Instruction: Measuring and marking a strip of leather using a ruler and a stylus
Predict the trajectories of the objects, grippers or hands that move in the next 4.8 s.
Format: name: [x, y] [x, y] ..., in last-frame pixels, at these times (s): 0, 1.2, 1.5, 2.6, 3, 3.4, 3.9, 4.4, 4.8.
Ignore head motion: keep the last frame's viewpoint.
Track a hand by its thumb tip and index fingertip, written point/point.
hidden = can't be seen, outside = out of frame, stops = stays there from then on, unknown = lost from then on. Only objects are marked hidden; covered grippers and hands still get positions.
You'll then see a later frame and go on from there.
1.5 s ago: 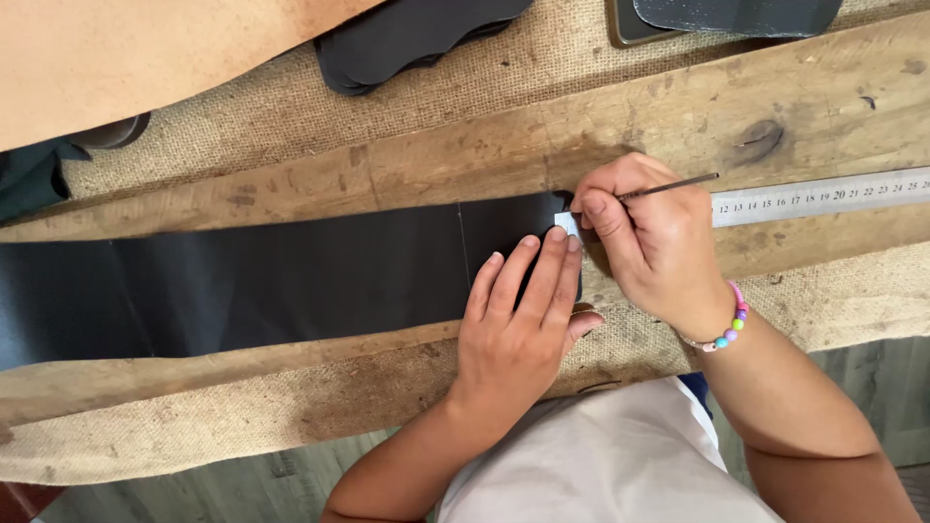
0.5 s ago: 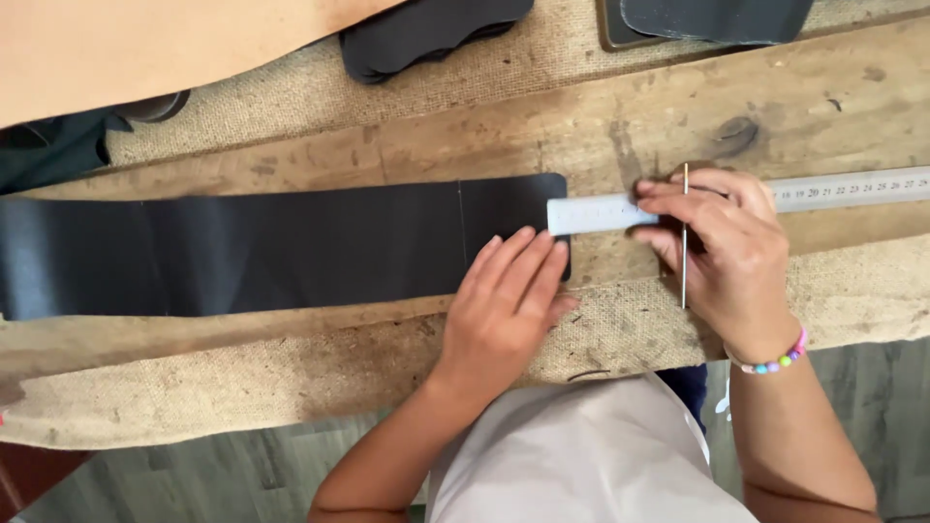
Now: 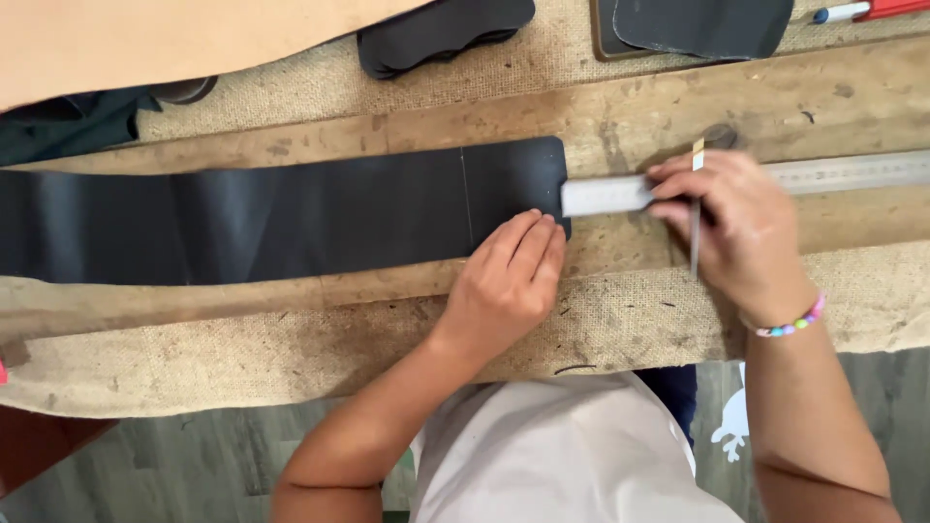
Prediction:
steel ruler: [777, 177] [755, 171] [758, 168] [746, 179] [744, 175] [745, 175] [752, 179] [771, 188] [755, 221]
thin metal stylus: [696, 211] [678, 216] [680, 210] [639, 173] [617, 164] [612, 166] [644, 190] [675, 213] [674, 246]
left hand: [559, 240]/[557, 234] [576, 253]/[559, 215] [574, 254]/[558, 214] [565, 255]/[559, 218] [565, 253]/[559, 215] [563, 252]/[559, 215] [565, 257]/[562, 220] [551, 268]/[549, 242] [556, 282]/[553, 254]
right hand: [645, 211]/[657, 188] [626, 214]/[642, 199] [631, 210]/[647, 191] [624, 154]/[604, 160] [577, 163]/[571, 181] [573, 167]/[569, 187] [534, 204]/[551, 206] [623, 230]/[634, 184] [625, 255]/[631, 230]

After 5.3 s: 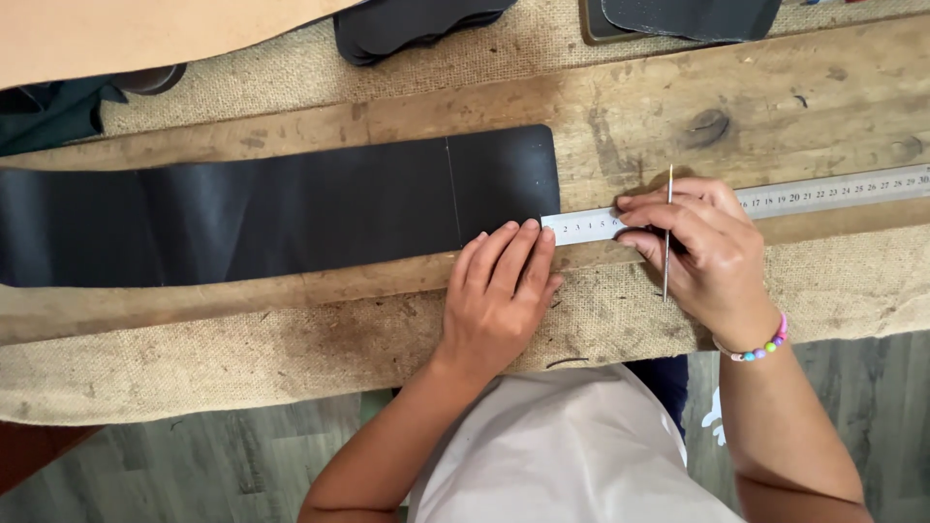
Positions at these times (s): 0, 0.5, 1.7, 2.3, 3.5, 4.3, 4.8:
long black leather strip: [259, 218] [259, 218] [259, 218] [259, 218] [196, 180] [274, 130] [360, 74]
steel ruler: [748, 203] [750, 203] [735, 207] [739, 207] [723, 141] [758, 190] [607, 236]
thin metal stylus: [668, 232] [668, 232] [598, 192] hidden [754, 162] [794, 224] [591, 261]
left hand: [560, 275]/[551, 235] [560, 274]/[551, 234] [551, 274]/[547, 236] [553, 275]/[549, 238] [33, 239]/[14, 256] unknown
right hand: [615, 237]/[624, 219] [613, 241]/[624, 223] [554, 195]/[552, 213] [529, 226]/[550, 230] [689, 174]/[723, 113] [723, 227]/[771, 156] [564, 262]/[543, 215]

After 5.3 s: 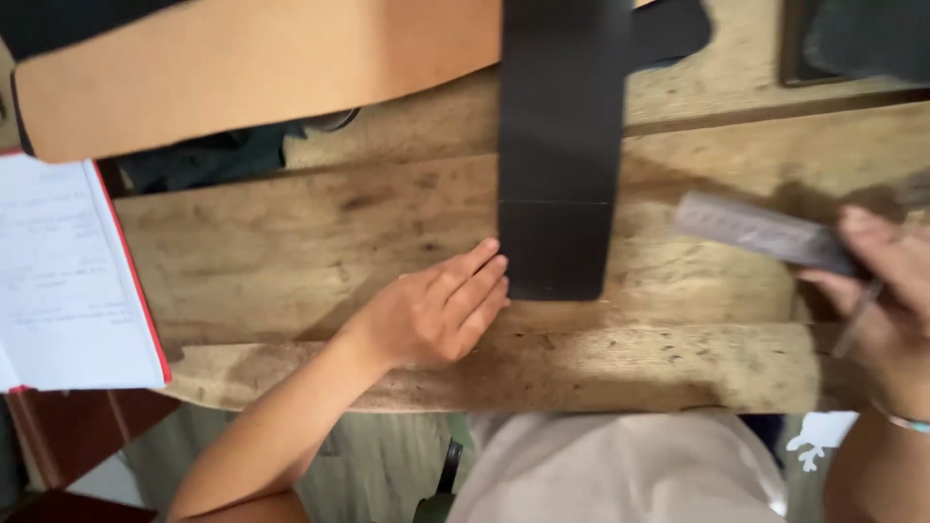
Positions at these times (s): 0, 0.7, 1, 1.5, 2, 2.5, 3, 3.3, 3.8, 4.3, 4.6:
steel ruler: [821, 250] [772, 295] [759, 291] [747, 287] stops
thin metal stylus: [860, 312] [727, 324] [721, 325] [719, 322] [728, 326] [727, 323] [729, 324] [728, 324] [726, 323] [723, 323] [807, 330]
left hand: [511, 296]/[504, 282] [559, 329]/[551, 320] [557, 315]/[552, 313] [554, 313]/[551, 311] [557, 313]/[556, 308] [557, 311]/[558, 308] [558, 312]/[558, 309] [559, 313]/[558, 309] [561, 312]/[558, 308] [589, 333]/[583, 307] [582, 312]/[581, 305]
right hand: [804, 276]/[848, 227] [678, 319]/[676, 283] [678, 314]/[680, 285] [673, 312]/[678, 287] [677, 311]/[686, 285] [679, 307]/[688, 285] [678, 306]/[689, 284] [677, 307]/[687, 284] [676, 307]/[685, 284] [674, 310]/[681, 286] [756, 311]/[708, 260]

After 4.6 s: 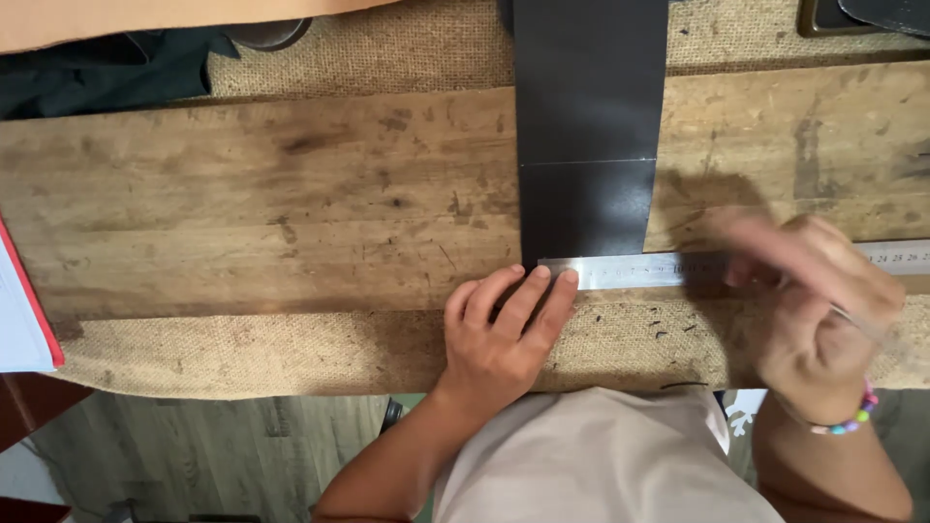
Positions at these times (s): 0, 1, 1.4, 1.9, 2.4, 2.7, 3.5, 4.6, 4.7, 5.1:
steel ruler: [767, 264] [739, 262] [741, 262] [738, 268] [742, 268] [768, 273] [787, 265] [769, 266] stops
thin metal stylus: [843, 312] [624, 261] [621, 261] [617, 261] [597, 287] [624, 267] [684, 223] [667, 256] [666, 257] [685, 258]
left hand: [571, 288]/[573, 280] [563, 302]/[569, 278] [559, 307]/[568, 286] [555, 307]/[568, 281] [552, 305]/[568, 288] [559, 302]/[560, 306] [571, 294]/[581, 283] stops
right hand: [784, 289]/[727, 230] [588, 260]/[576, 269] [548, 301]/[563, 296] [572, 257]/[559, 271] [549, 284]/[550, 284] [551, 285]/[551, 300] [687, 272]/[654, 240] [637, 257]/[614, 260] [634, 257]/[614, 260] [586, 295]/[585, 292]

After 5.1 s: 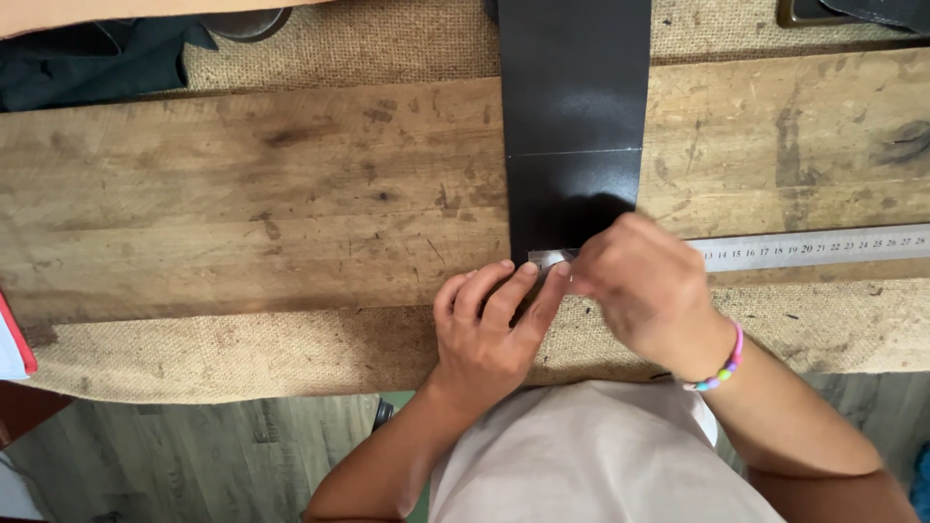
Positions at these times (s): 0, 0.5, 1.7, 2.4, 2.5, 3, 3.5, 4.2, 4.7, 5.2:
steel ruler: [751, 253] [765, 256] [770, 257] [775, 252] [777, 252] [778, 252] [775, 250] [775, 250] [788, 252] [779, 249]
thin metal stylus: [669, 247] [692, 248] [721, 301] [740, 274] [741, 275] [741, 277] [739, 277] [743, 278] [716, 244] [694, 251]
left hand: [555, 289]/[564, 275] [553, 290]/[567, 276] [549, 288]/[567, 275] [550, 280]/[570, 272] [550, 282]/[572, 272] [552, 284]/[574, 273] [607, 320]/[606, 277] [606, 315]/[606, 273] [592, 303]/[612, 275] [587, 295]/[611, 272]
right hand: [573, 285]/[572, 283] [653, 237]/[628, 246] [646, 281]/[631, 275] [680, 285]/[688, 268] [680, 284]/[692, 269] [680, 281]/[690, 268] [679, 278]/[689, 267] [686, 278]/[694, 260] [701, 246]/[650, 245] [670, 251]/[639, 250]

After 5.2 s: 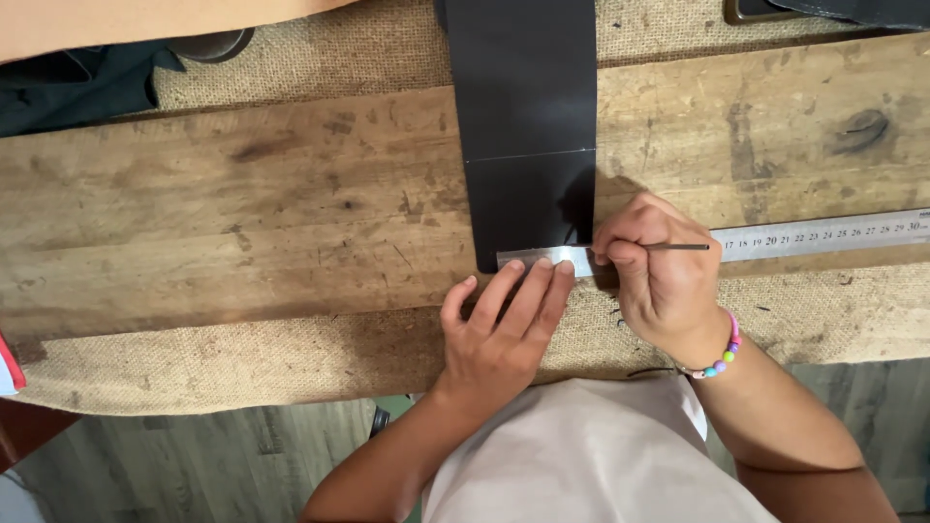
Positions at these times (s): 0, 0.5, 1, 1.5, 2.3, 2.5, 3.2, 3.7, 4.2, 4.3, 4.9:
steel ruler: [729, 243] [727, 247] [737, 244] [729, 247] [732, 248] [738, 250] [734, 256] [730, 283] [761, 270] [772, 251] [719, 210]
thin metal stylus: [645, 247] [654, 248] [663, 249] [655, 249] [644, 249] [657, 238] [719, 255] [723, 303] [780, 274] [816, 247] [709, 224]
left hand: [551, 294]/[572, 271] [555, 296]/[571, 276] [552, 296]/[574, 271] [552, 295]/[572, 271] [553, 299]/[574, 270] [552, 298]/[573, 271] [534, 300]/[564, 277] [509, 300]/[521, 301] [483, 271]/[485, 277] [488, 269]/[488, 279] [519, 331]/[498, 264]
right hand: [619, 248]/[596, 248] [602, 263]/[586, 276] [630, 246]/[606, 249] [580, 257]/[592, 262] [608, 242]/[603, 252] [622, 236]/[608, 254] [659, 257]/[627, 242] [667, 305]/[673, 276] [710, 297]/[725, 257] [731, 278]/[755, 237] [653, 244]/[656, 227]

